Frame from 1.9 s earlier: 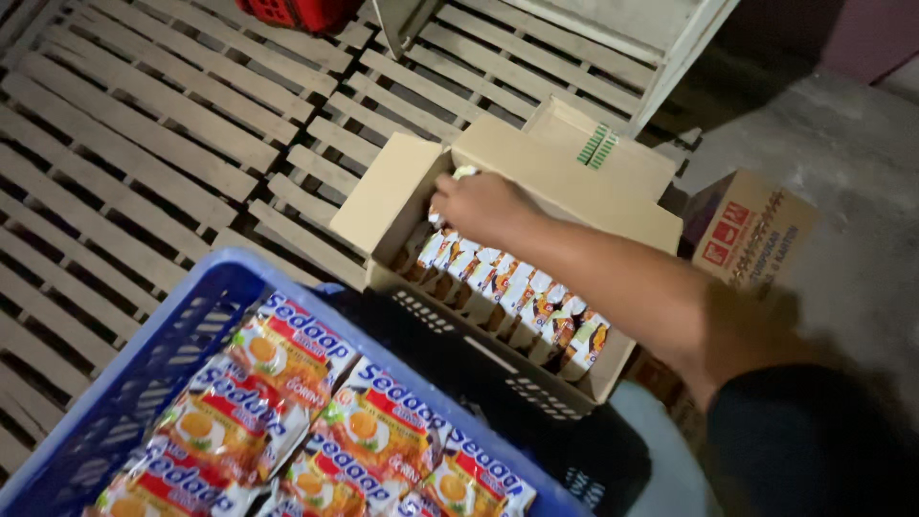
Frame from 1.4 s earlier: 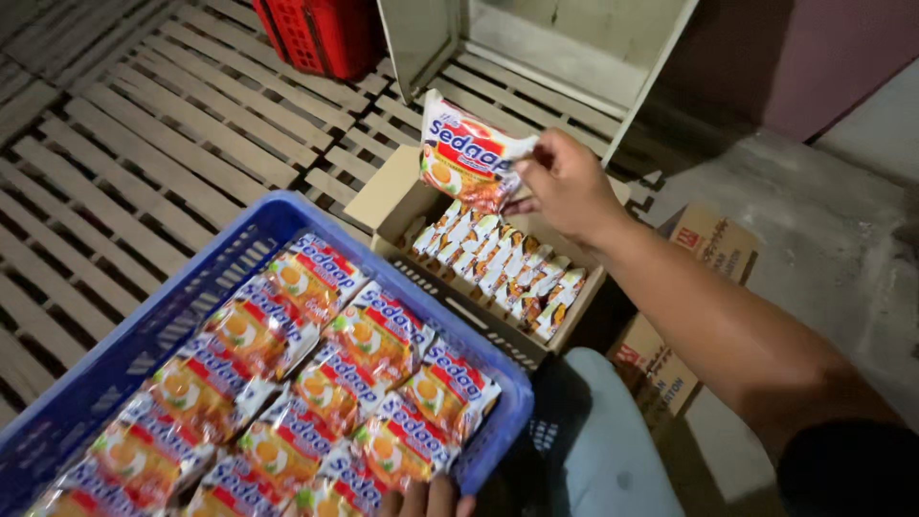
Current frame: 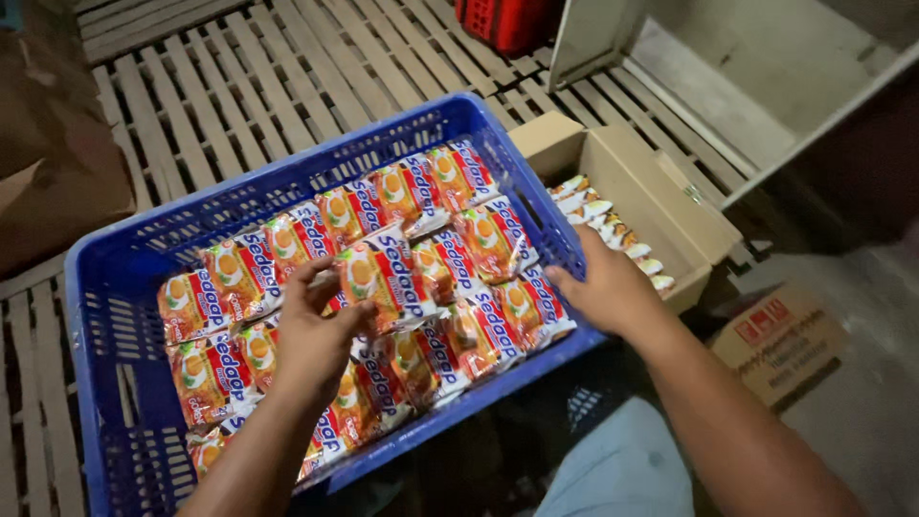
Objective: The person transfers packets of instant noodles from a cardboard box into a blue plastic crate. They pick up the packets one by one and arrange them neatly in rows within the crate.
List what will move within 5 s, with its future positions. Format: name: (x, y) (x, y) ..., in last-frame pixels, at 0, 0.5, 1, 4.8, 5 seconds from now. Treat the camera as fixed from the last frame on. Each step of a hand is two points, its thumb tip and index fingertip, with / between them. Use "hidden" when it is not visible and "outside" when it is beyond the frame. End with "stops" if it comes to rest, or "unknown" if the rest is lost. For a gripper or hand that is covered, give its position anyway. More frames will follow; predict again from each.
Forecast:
Mie Sedaap noodle packet: (382, 280) (434, 260) stops
Mie Sedaap noodle packet: hidden hidden hidden (569, 256) (508, 303)
left hand: (369, 314)/(326, 267) (439, 291)/(409, 256) (445, 303)/(414, 256) unknown
right hand: (551, 281)/(570, 243) (552, 279)/(565, 247) (556, 277)/(569, 246) (588, 303)/(597, 270) (527, 349)/(532, 283)

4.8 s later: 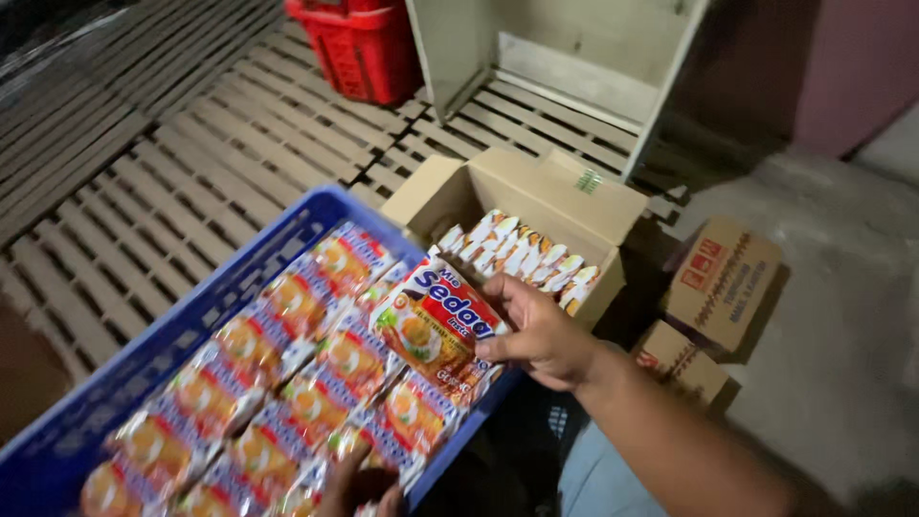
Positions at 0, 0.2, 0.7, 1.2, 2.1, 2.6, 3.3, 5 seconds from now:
Mie Sedaap noodle packet: (438, 325) (399, 386) (349, 455) (307, 434) (312, 394) stops
right hand: (481, 355)/(484, 316) (433, 430)/(428, 353) outside/(363, 432) (458, 328)/(459, 272) (452, 334)/(461, 279) (455, 328)/(461, 275) (477, 312)/(463, 273) (485, 232)/(483, 242)

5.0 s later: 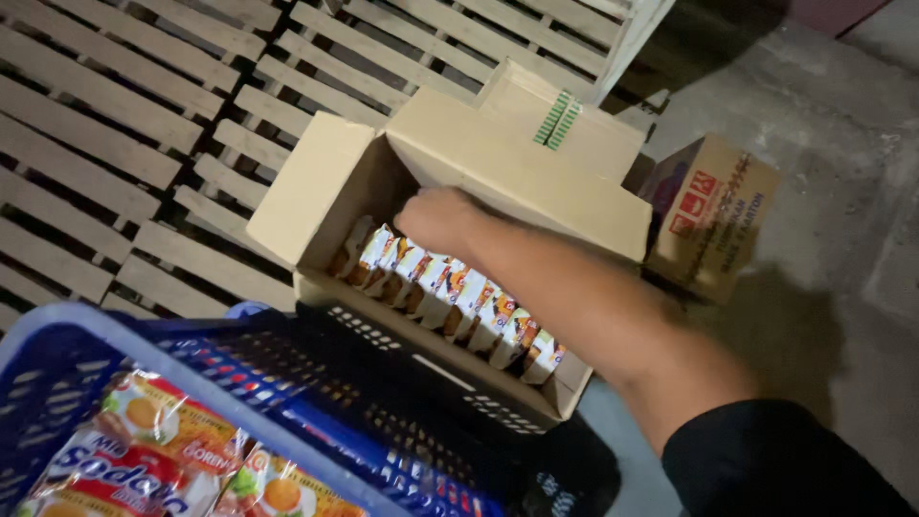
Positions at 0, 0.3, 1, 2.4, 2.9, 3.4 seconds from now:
Mie Sedaap noodle packet: hidden (404, 220) (366, 452) outside outside outside
right hand: (418, 229)/(418, 241) (430, 218)/(424, 206) outside/(448, 481) outside/(397, 475) outside/(398, 481) outside/(395, 491)

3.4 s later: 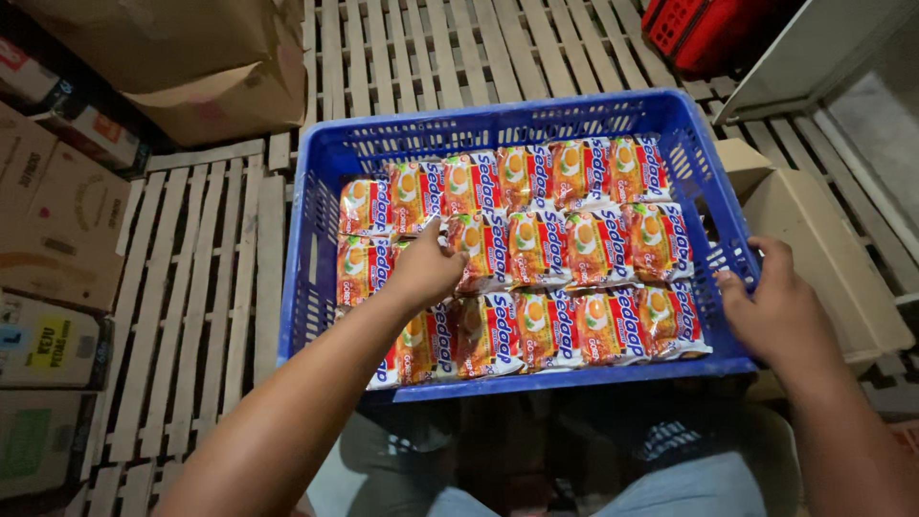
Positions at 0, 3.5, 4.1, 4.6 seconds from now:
Mie Sedaap noodle packet: hidden (813, 255) (624, 299) (394, 205)
left hand: (465, 261)/(438, 224) (568, 369)/(569, 352) (596, 320)/(579, 279) (378, 238)/(360, 207)
right hand: (729, 286)/(755, 256) (827, 306)/(819, 273) (636, 356)/(649, 312) (714, 306)/(713, 285)

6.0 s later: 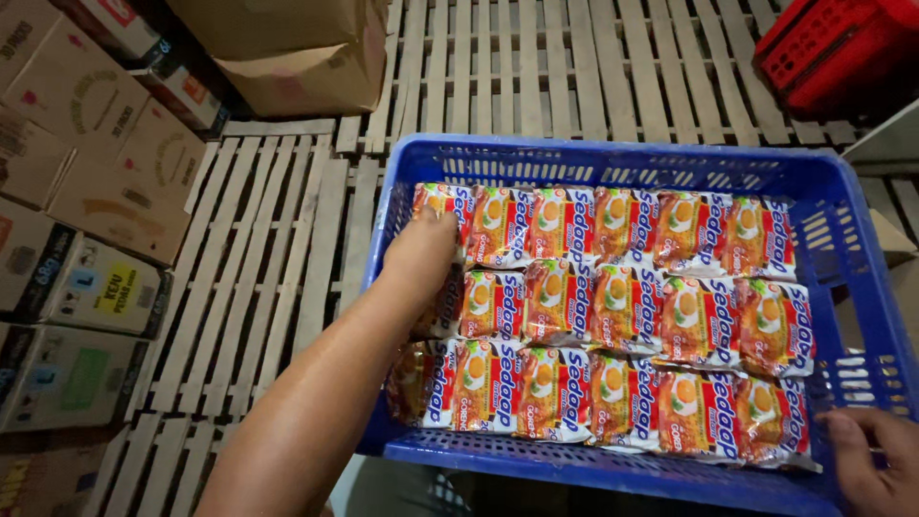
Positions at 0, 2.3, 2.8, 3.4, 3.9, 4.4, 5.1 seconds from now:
Mie Sedaap noodle packet: hidden (769, 328) (867, 350) (752, 402) (652, 373) (518, 271) (481, 288)
right hand: (838, 426)/(822, 424) (815, 348)/(810, 347) outside (899, 516)/(910, 445) (720, 472)/(727, 411) (844, 415)/(912, 355) (823, 417)/(856, 370)

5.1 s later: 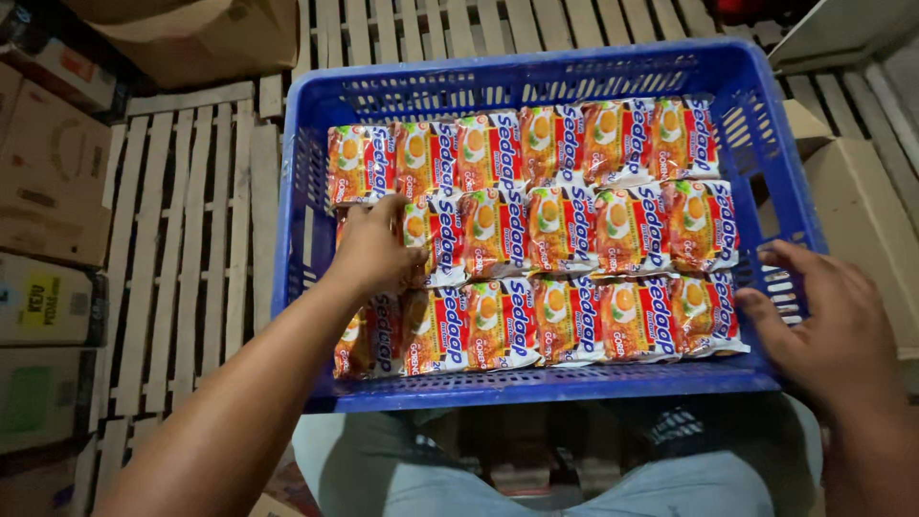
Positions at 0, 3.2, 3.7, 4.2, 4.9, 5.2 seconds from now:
Mie Sedaap noodle packet: (429, 238) hidden (521, 204) stops
Mie Sedaap noodle packet: hidden hidden (870, 261) (891, 243) (438, 198) (428, 189)
right hand: (746, 304)/(773, 255) (772, 271)/(767, 266) (911, 290)/(864, 291) outside/(849, 256) (728, 274)/(725, 242) (806, 287)/(821, 241)

